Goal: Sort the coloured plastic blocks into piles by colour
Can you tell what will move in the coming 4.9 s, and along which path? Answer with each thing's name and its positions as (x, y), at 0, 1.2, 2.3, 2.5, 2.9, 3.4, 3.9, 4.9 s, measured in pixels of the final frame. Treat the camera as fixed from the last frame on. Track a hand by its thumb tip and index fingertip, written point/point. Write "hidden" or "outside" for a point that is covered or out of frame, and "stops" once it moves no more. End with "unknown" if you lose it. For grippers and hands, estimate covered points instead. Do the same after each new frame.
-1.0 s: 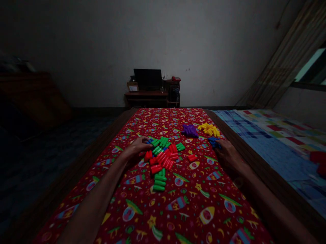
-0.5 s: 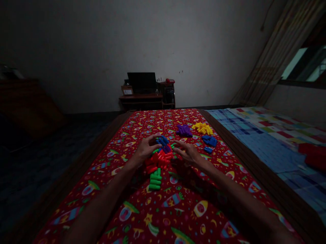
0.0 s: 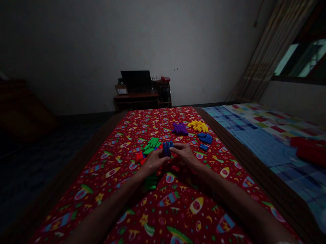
blue plastic block: (168, 146) (205, 138) (205, 138) hidden hidden hidden hidden hidden
purple plastic block: (167, 152) (173, 133) hidden hidden hidden hidden hidden hidden
blue plastic block: hidden hidden hidden hidden hidden (153, 151) (141, 142) (154, 149)
left hand: (170, 158)/(169, 156) (161, 147)/(162, 149) (149, 151)/(150, 146) (146, 149)/(148, 146) (143, 148)/(145, 149) (149, 154)/(150, 152) (142, 144)/(142, 144) (158, 151)/(158, 149)
right hand: (169, 149)/(168, 150) (174, 133)/(173, 136) (172, 144)/(169, 145) (160, 151)/(157, 153) (161, 150)/(157, 148) (161, 151)/(157, 146) (160, 148)/(158, 145) (161, 150)/(158, 149)

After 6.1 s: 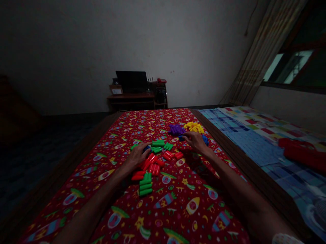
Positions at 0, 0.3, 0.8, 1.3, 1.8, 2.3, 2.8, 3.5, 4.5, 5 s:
blue plastic block: (182, 138) (197, 137) hidden hidden hidden hidden hidden hidden hidden hidden
blue plastic block: (147, 148) (151, 147) (174, 145) (201, 137) (209, 141) (209, 141) (209, 141) hidden hidden hidden
blue plastic block: hidden hidden hidden (139, 157) (150, 154) (163, 151) (169, 147) (206, 141) hidden hidden
left hand: (150, 149)/(152, 144) (151, 149)/(153, 144) (163, 151)/(163, 147) (137, 154)/(137, 154) (143, 156)/(145, 155) (160, 150)/(162, 148) (165, 157)/(163, 159) (147, 148)/(148, 146) (139, 150)/(143, 149) (138, 150)/(143, 149)
right hand: (183, 137)/(181, 137) (198, 135)/(198, 134) (177, 148)/(174, 148) (201, 133)/(198, 133) (171, 156)/(167, 156) (163, 155)/(159, 150) (169, 146)/(167, 149) (210, 139)/(207, 138) (188, 142)/(189, 136) (192, 142)/(193, 138)

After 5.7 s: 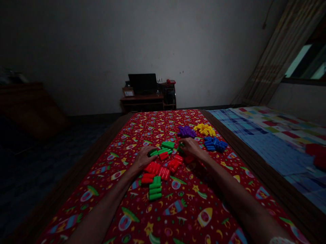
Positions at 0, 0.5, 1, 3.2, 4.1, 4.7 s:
green plastic block: (181, 145) (185, 146) (191, 148) stops
green plastic block: (168, 144) (168, 144) (165, 145) (187, 143) hidden hidden
green plastic block: (153, 152) (152, 154) (150, 150) (146, 149) (171, 146) (186, 142)
left hand: (157, 155)/(157, 150) (154, 154)/(157, 150) (155, 150)/(157, 145) (152, 149)/(149, 142) (165, 155)/(162, 145) (159, 155)/(159, 152)
right hand: (182, 146)/(179, 144) (182, 148)/(180, 147) (170, 148)/(167, 148) unknown

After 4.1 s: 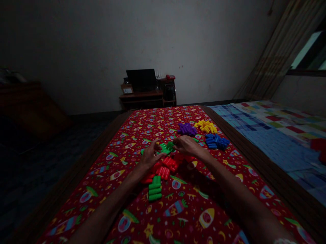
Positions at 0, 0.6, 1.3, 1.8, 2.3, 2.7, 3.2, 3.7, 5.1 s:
green plastic block: (171, 146) (185, 141) hidden hidden hidden hidden hidden hidden hidden
green plastic block: (164, 146) (164, 146) (162, 148) (184, 142) hidden hidden hidden hidden hidden
green plastic block: (164, 153) (164, 153) (164, 153) (163, 154) (167, 147) (191, 147) hidden hidden hidden
green plastic block: (143, 152) (143, 152) (143, 152) (143, 152) (147, 151) (150, 150) (154, 149) (169, 152) hidden
left hand: (164, 154)/(162, 143) (159, 154)/(158, 150) (163, 147)/(159, 147) (161, 158)/(164, 150) (165, 146)/(163, 141) (153, 154)/(153, 149) (156, 151)/(155, 144) (167, 150)/(166, 145) (170, 179)/(172, 176)
right hand: (176, 147)/(176, 147) (184, 137)/(184, 138) (167, 152)/(163, 149) (188, 142)/(185, 140) (170, 150)/(166, 148) (192, 142)/(194, 143) (178, 142)/(176, 142) (172, 151)/(170, 149) (183, 172)/(181, 174)

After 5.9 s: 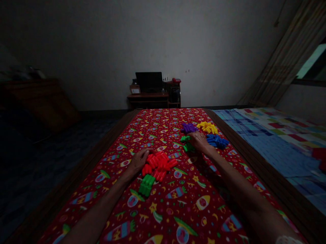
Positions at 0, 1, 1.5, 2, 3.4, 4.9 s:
green plastic block: (149, 180) (187, 139) hidden hidden hidden hidden
green plastic block: (145, 189) (145, 189) (145, 189) (163, 164) hidden hidden
red plastic block: (172, 164) (172, 164) hidden hidden (202, 157) (213, 154)
red plastic block: (159, 175) (159, 175) (159, 175) (159, 175) (159, 175) (172, 174)
right hand: (188, 140)/(186, 139) (192, 141)/(188, 141) (165, 171)/(158, 168) (161, 168)/(157, 160) (205, 161)/(198, 155) (173, 185)/(167, 173)

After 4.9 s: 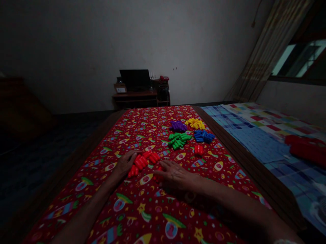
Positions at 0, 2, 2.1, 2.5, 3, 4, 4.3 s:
red plastic block: (154, 158) (153, 158) (165, 155) (191, 150) hidden hidden hidden
red plastic block: (141, 162) (141, 162) (141, 162) (141, 162) (141, 162) (150, 160) (158, 160)
red plastic block: (133, 171) (133, 171) (133, 171) (133, 171) (133, 171) (139, 173) (141, 174)
left hand: (137, 153)/(142, 155) (137, 154)/(142, 154) (137, 154)/(142, 154) (137, 154)/(141, 155) (137, 154)/(142, 154) (152, 164)/(153, 151) (148, 162)/(150, 157)
right hand: (162, 183)/(155, 173) (159, 164)/(151, 156) (169, 159)/(162, 152) (193, 151)/(189, 146) (147, 161)/(140, 156) (160, 166)/(152, 159) (164, 162)/(159, 158)

